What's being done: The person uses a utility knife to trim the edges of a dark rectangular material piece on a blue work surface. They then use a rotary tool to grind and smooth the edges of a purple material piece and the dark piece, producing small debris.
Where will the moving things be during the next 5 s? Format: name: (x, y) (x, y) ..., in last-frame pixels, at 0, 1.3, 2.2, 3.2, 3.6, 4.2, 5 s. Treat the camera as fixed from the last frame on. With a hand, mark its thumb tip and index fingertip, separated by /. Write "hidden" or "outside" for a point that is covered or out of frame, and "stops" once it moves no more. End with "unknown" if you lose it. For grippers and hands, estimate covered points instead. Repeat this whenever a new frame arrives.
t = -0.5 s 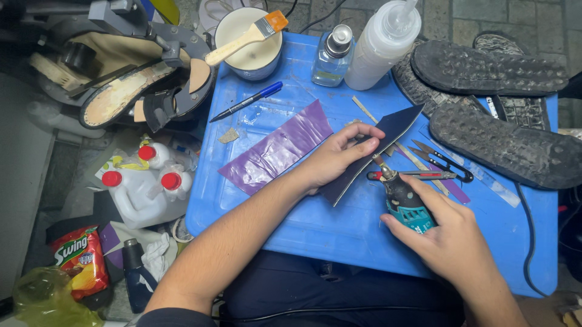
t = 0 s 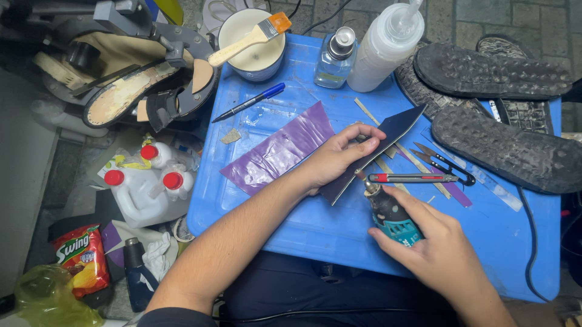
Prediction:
teal and black rotary tool: (397, 225) (401, 219) (391, 230) (374, 255) (406, 215) (389, 238) (416, 252)
left hand: (375, 143)/(383, 140) (378, 143)/(385, 139) (377, 141)/(385, 139) (377, 143)/(385, 140) (376, 144)/(385, 142) (374, 146)/(382, 142) (388, 159)/(376, 127)
right hand: (375, 236)/(388, 187) (377, 228)/(393, 181) (368, 239)/(380, 190) (355, 266)/(359, 214) (384, 225)/(401, 179) (376, 252)/(384, 205) (418, 242)/(402, 215)

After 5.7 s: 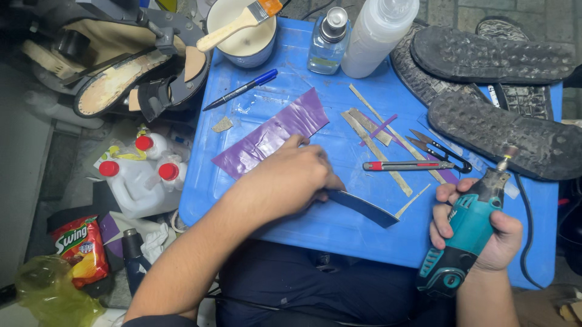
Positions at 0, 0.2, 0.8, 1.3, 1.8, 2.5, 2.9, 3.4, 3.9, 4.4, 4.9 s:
dark rectangular material strip: (346, 198) (339, 186) (335, 184) (322, 183) (322, 183) (340, 173) (337, 169) (331, 176) stops
teal and black rotary tool: (467, 232) (450, 234) (446, 232) (447, 224) (444, 226) (444, 225) (445, 225) (428, 187) (415, 180) (413, 181) (405, 184)
left hand: (321, 192)/(338, 185) (335, 170)/(350, 171) (345, 192)/(313, 129) (337, 305)/(354, 284) (335, 287)/(337, 249) (352, 179)/(331, 120) (342, 148)/(357, 118) (371, 121)/(372, 119) (369, 123)/(370, 123) stops
right hand: (503, 215)/(465, 192) (479, 215)/(444, 192) (471, 214)/(441, 197) (473, 204)/(445, 190) (471, 203)/(444, 189) (471, 209)/(444, 179) (463, 204)/(444, 174) (407, 198)/(428, 152) (393, 189)/(414, 145) (391, 191)/(411, 147) (384, 196)/(399, 150)

